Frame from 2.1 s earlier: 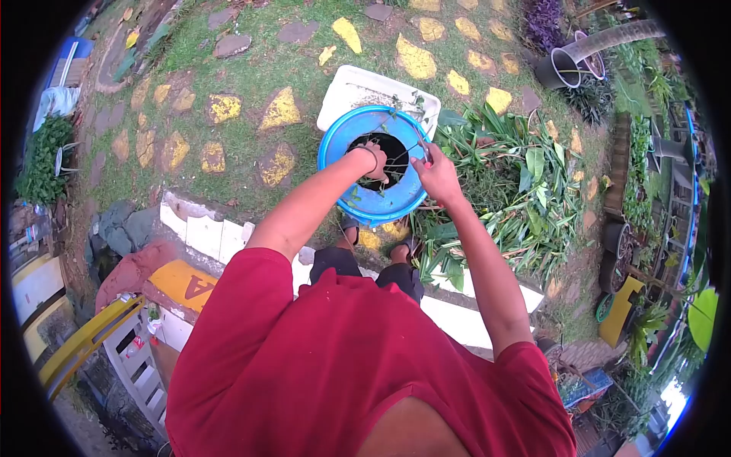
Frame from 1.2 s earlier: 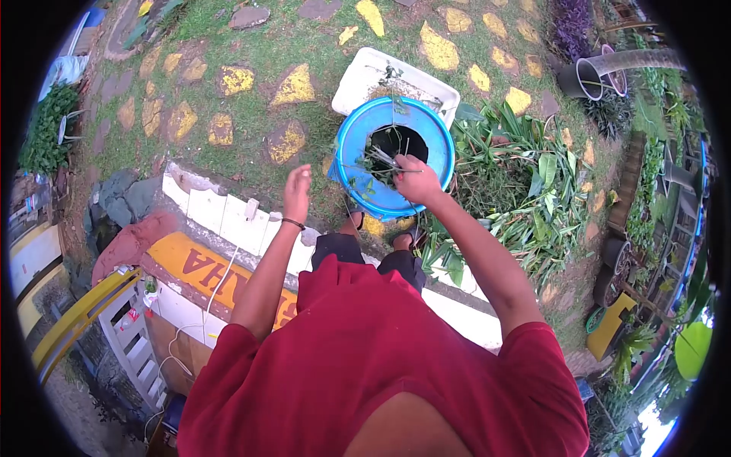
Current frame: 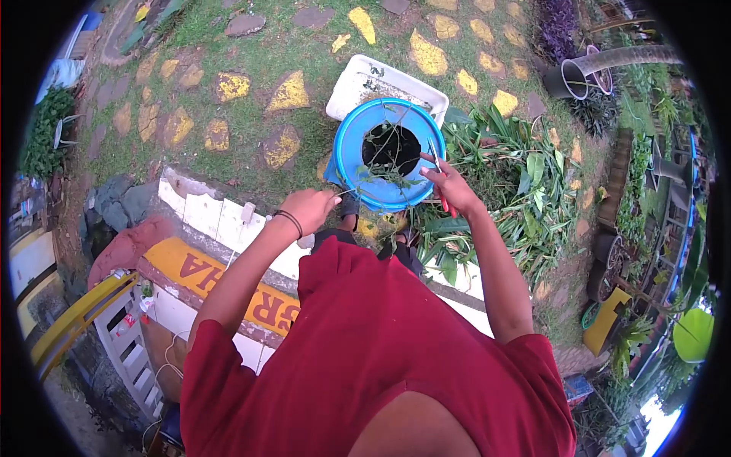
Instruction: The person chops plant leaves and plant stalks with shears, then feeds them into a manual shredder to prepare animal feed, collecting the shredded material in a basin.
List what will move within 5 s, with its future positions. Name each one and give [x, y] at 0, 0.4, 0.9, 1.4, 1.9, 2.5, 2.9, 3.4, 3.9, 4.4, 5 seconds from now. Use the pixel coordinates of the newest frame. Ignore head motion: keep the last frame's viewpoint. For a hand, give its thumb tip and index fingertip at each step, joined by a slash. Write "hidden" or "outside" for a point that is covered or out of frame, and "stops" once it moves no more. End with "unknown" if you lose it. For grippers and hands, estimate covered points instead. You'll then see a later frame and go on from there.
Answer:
red-handled shears: [440, 181] [445, 215] [452, 243] [455, 250] [455, 260] [457, 259] [456, 263] [462, 260] [458, 275] [457, 281] [453, 284]
thin leafy vine sprigs: [383, 175] [398, 158] [399, 163] [402, 162] [403, 161] [397, 169] [394, 155] [394, 160] [385, 156] [390, 155] [381, 136]
left hand: [336, 199]/[328, 203] [383, 173]/[379, 172] [395, 169]/[387, 154] [421, 194]/[423, 190] [420, 203]/[428, 198] [394, 165]/[401, 166] [391, 165]/[402, 166] [422, 108]/[426, 93] [395, 167]/[397, 166] [390, 131]/[396, 122] [357, 138]/[359, 131]
right hand: [423, 172]/[424, 158] [429, 210]/[431, 198] [437, 234]/[438, 224] [442, 244]/[444, 234] [443, 255]/[445, 246] [446, 256]/[448, 249] [443, 258]/[446, 250] [450, 254]/[453, 244] [447, 270]/[451, 262] [450, 268]/[449, 264] [446, 271]/[443, 270]

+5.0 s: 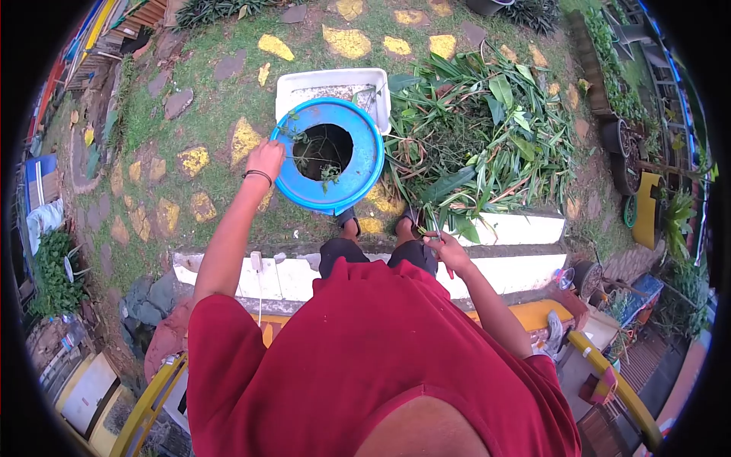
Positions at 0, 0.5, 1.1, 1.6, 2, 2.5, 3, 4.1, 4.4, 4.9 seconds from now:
red-handled shears: [443, 249] [442, 253] [451, 251] [457, 251] [482, 241] [505, 248] [483, 239] [498, 233] [505, 240] [501, 220]
left hand: [281, 158]/[280, 151] [320, 155]/[319, 155] [352, 164]/[347, 160] [361, 236]/[359, 231] [351, 235]/[352, 235] [309, 196]/[329, 206] [329, 192]/[330, 202] [324, 187]/[340, 201] stops
right hand: [427, 240]/[428, 238] [432, 236]/[429, 238] [443, 230]/[439, 238] [451, 253]/[443, 248] [475, 237]/[473, 247] [500, 248]/[503, 256] [478, 245]/[483, 246] [491, 239]/[500, 232] [499, 245]/[510, 244] [495, 224]/[501, 225]

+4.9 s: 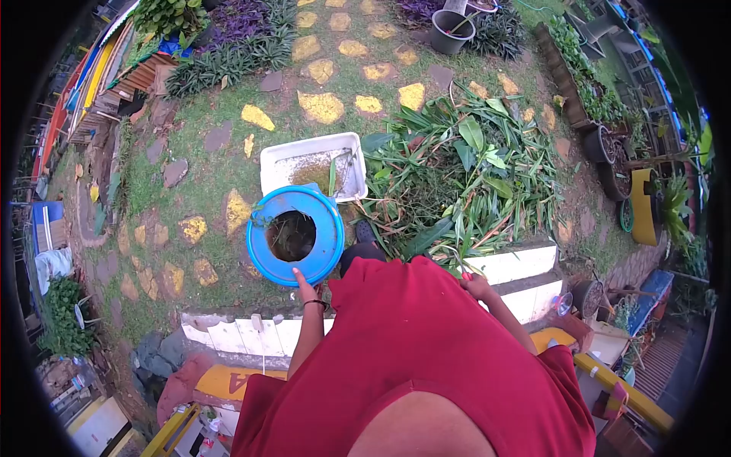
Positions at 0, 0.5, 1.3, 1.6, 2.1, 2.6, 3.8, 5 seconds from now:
red-handled shears: [465, 275] [488, 216] [513, 123] [519, 125] [482, 75] [500, 35] [468, 20] [506, 7]
long green stalk: [461, 24] [461, 24] [461, 24] [461, 24] [461, 24] [461, 24] [465, 27] [498, 20]
dry brown leaf: hidden hidden hidden hidden hidden hidden [449, 22] [461, 2]
left hand: [294, 268]/[309, 272] [293, 269]/[311, 273] [379, 128]/[379, 140] [381, 100]/[378, 111] [367, 45]/[367, 53] outside/[395, 2] [450, 24]/[449, 24] outside
right hand: [458, 280]/[467, 279] [480, 214]/[487, 220] [507, 118]/[510, 132] [512, 121]/[516, 134] [477, 70]/[478, 82] [499, 28]/[497, 37] [464, 17]/[468, 21] [500, 3]/[504, 6]

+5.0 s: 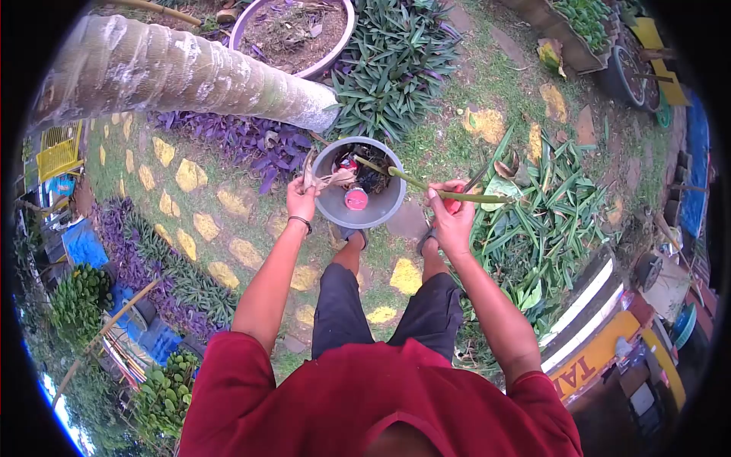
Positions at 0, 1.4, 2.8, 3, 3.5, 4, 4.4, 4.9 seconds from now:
red-handled shears: [458, 197] [547, 387] [547, 286] [587, 304] [655, 310] [651, 214] [658, 145] [618, 128]
long green stalk: [448, 193] [534, 368] [526, 282] [567, 299] [640, 304] [630, 216] [641, 149] [604, 130]
dry brown leaf: [327, 178] [554, 283] [519, 193] [530, 184] [591, 102] [613, 63] [599, 51] [559, 41]
wilted gray-green leaf: [507, 169] [507, 169] [511, 174] [521, 160] [566, 110] [591, 76] [580, 66] [546, 57]
left hand: [313, 181]/[303, 175] [570, 266]/[566, 272] [523, 174]/[517, 174] [551, 162]/[539, 149] [610, 101]/[597, 82] [624, 68]/[616, 60] [607, 56]/[601, 51] [569, 53]/[573, 59]
right hand: [431, 194]/[445, 187] [552, 379]/[553, 379] [550, 277]/[548, 278] [589, 293]/[589, 296] [660, 298]/[658, 303] [651, 206]/[650, 212] [656, 136]/[656, 141] [612, 119]/[614, 124]

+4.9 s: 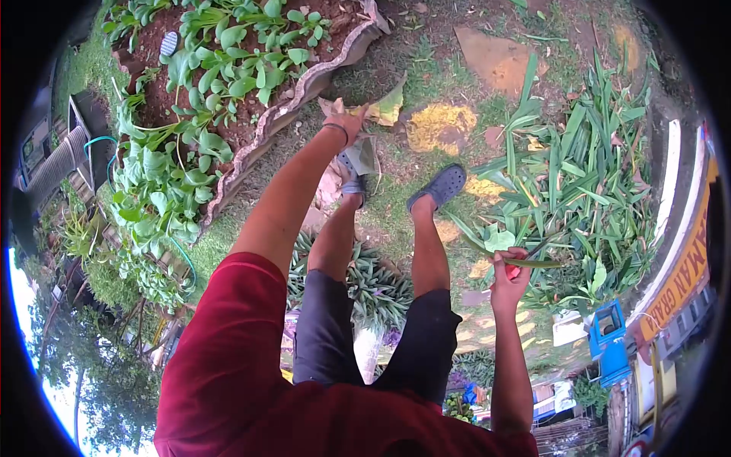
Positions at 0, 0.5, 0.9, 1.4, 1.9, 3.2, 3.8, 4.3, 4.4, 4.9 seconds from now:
red-handled shears: [517, 264] [512, 263] [531, 355] outside [483, 455] [485, 437] [522, 439] [560, 450] [567, 449] [590, 426]
long green stalk: [505, 258] [503, 255] [527, 349] outside [490, 453] [488, 435] [524, 436] [566, 446] [572, 445] [593, 424]
dry brown leaf: [331, 183] [332, 159] [331, 252] [310, 365] [540, 424] [589, 390] [594, 402] [595, 394] [594, 396] [588, 398]
wilted gray-green leaf: [361, 157] [364, 139] [403, 236] [440, 376] [587, 416] [605, 388] [612, 399] [607, 391] [607, 393] [602, 396]
yellow-green leaf: [383, 106] [384, 103] [412, 150] [527, 248] [613, 410] [627, 373] [627, 392] [621, 380] [621, 382] [607, 395]
left hand: [351, 140]/[361, 109] [350, 125]/[343, 109] [367, 203]/[356, 161] [400, 358]/[383, 290] [566, 420]/[560, 417] [602, 393]/[605, 381] [608, 404]/[610, 397] [605, 394]/[606, 386] [605, 395]/[607, 387] [597, 399]/[599, 393]
right hand: [498, 255]/[509, 249] [494, 251]/[504, 245] [520, 344]/[534, 338] outside [486, 452]/[488, 451] [491, 435]/[488, 434] [527, 436]/[524, 435] [564, 449]/[564, 448] [571, 448]/[571, 447] [594, 424]/[594, 424]

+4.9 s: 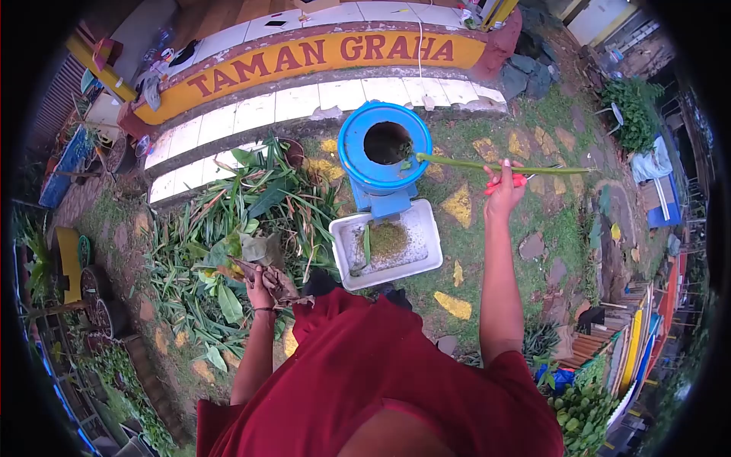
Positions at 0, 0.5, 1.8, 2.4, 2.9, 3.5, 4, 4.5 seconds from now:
red-handled shears: [516, 181] [468, 111] [394, 111] [393, 107] [431, 89] [462, 105] [508, 143] [535, 226]
long green stalk: [505, 168] [455, 108] [387, 112] [386, 110] [417, 91] [442, 104] [491, 131] [517, 206]
dry brown leaf: [281, 286] [285, 272] [264, 233] [267, 231] [276, 205] [294, 182] [314, 161] [389, 121]
wilted gray-green leaf: [262, 249] [265, 241] [256, 194] [262, 192] [272, 165] [291, 138] [318, 115] [416, 106]
yellow-green leaf: [222, 257] [230, 255] [223, 184] [228, 180] [235, 150] [251, 122] [268, 91] [379, 89]
left hand: [259, 268]/[254, 265] [262, 257]/[266, 258] [249, 203]/[248, 207] [254, 200]/[253, 204] [263, 171]/[259, 178] [280, 146]/[275, 148] [304, 123]/[297, 118] [382, 108]/[375, 99]
right hand: [506, 161]/[510, 162] [451, 102]/[457, 102] [382, 110]/[387, 111] [383, 107]/[387, 107] [413, 88]/[416, 87] [438, 100]/[445, 98] [493, 126]/[502, 126] [529, 205]/[536, 204]

